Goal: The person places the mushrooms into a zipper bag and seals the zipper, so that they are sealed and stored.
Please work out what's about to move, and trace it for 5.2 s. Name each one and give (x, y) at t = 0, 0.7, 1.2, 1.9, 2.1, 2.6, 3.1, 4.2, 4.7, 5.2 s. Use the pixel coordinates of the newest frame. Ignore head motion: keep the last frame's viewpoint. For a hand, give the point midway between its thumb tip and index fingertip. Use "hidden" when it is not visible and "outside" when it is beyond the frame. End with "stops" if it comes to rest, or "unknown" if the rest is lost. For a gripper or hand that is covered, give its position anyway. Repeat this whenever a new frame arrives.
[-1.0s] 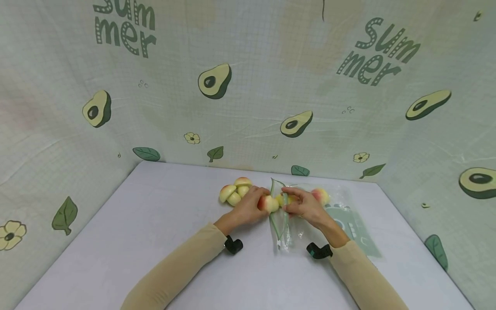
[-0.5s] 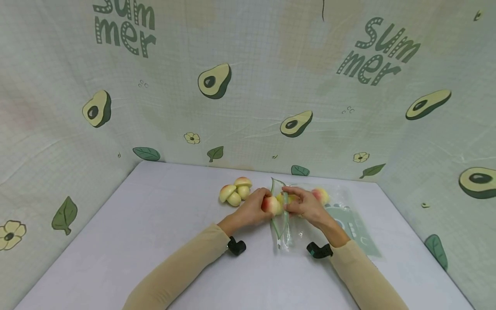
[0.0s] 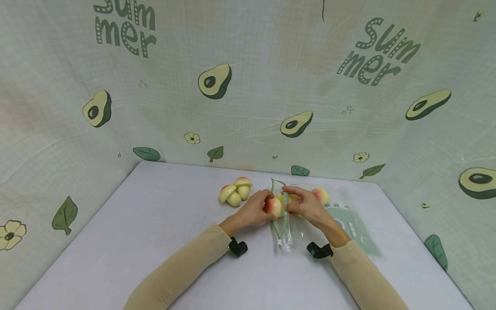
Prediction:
red-capped cream toy mushroom: (274, 208) (278, 213) (281, 214) stops
left hand: (276, 210) (279, 214) (283, 216) (283, 217) (283, 217) (282, 217) (272, 212) (247, 191) (236, 191) (233, 193)

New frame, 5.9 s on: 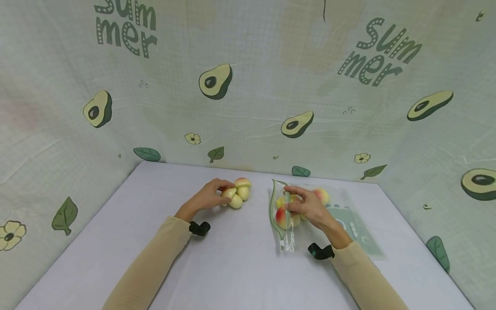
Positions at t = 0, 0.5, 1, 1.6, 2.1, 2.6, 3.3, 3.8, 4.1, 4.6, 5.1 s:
red-capped cream toy mushroom: (232, 198) (232, 198) (236, 200) (247, 204) (255, 209) (261, 213) (264, 214) (264, 212) (265, 211) (267, 210) (269, 210)
left hand: (233, 196) (233, 197) (237, 199) (249, 204) (257, 210) (263, 214) (266, 215) (266, 213) (268, 213) (270, 212) (272, 211)

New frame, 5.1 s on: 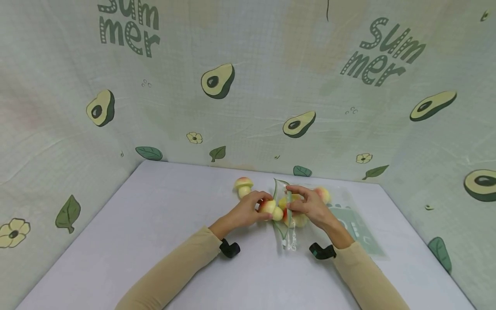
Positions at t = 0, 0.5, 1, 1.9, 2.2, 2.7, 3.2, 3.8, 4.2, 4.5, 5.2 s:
red-capped cream toy mushroom: (271, 209) (273, 209) (276, 210) (279, 213) (281, 213) (281, 212) (283, 214) (285, 219) stops
left hand: (274, 211) (277, 211) (280, 211) (283, 214) (284, 214) (282, 212) (283, 215) (286, 219) stops

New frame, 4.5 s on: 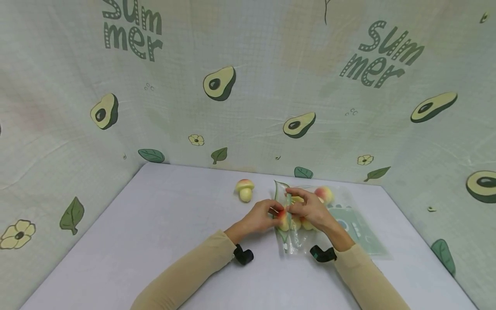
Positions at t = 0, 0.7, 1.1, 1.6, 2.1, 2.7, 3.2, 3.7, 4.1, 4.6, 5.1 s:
left hand: (285, 220) (287, 220) (285, 218) (273, 211) (264, 204) (256, 192) (252, 190) (252, 191) (251, 192) (249, 193) (248, 194)

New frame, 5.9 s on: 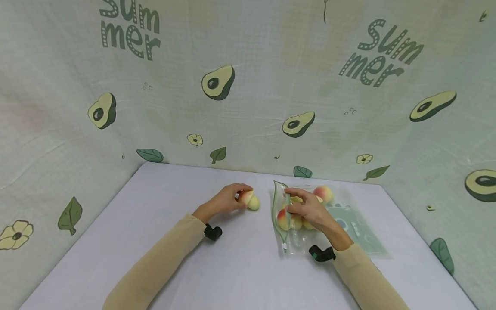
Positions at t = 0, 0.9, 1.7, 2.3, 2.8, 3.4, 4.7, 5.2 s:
red-capped cream toy mushroom: (249, 200) (251, 202) (255, 205) (260, 207) (265, 210) (265, 210) (272, 213) (274, 214)
left hand: (250, 201) (253, 205) (258, 208) (262, 210) (268, 213) (268, 213) (275, 216) (278, 217)

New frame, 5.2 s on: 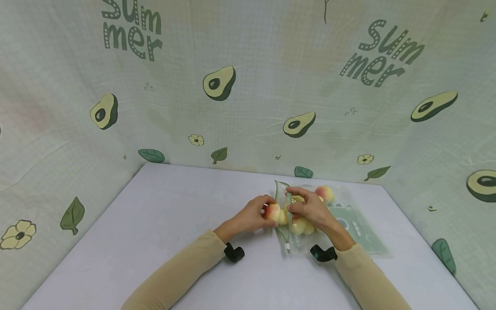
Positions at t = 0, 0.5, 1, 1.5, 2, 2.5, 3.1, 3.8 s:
red-capped cream toy mushroom: (275, 214) (278, 214) (281, 215) (283, 216) (284, 215) (286, 220) stops

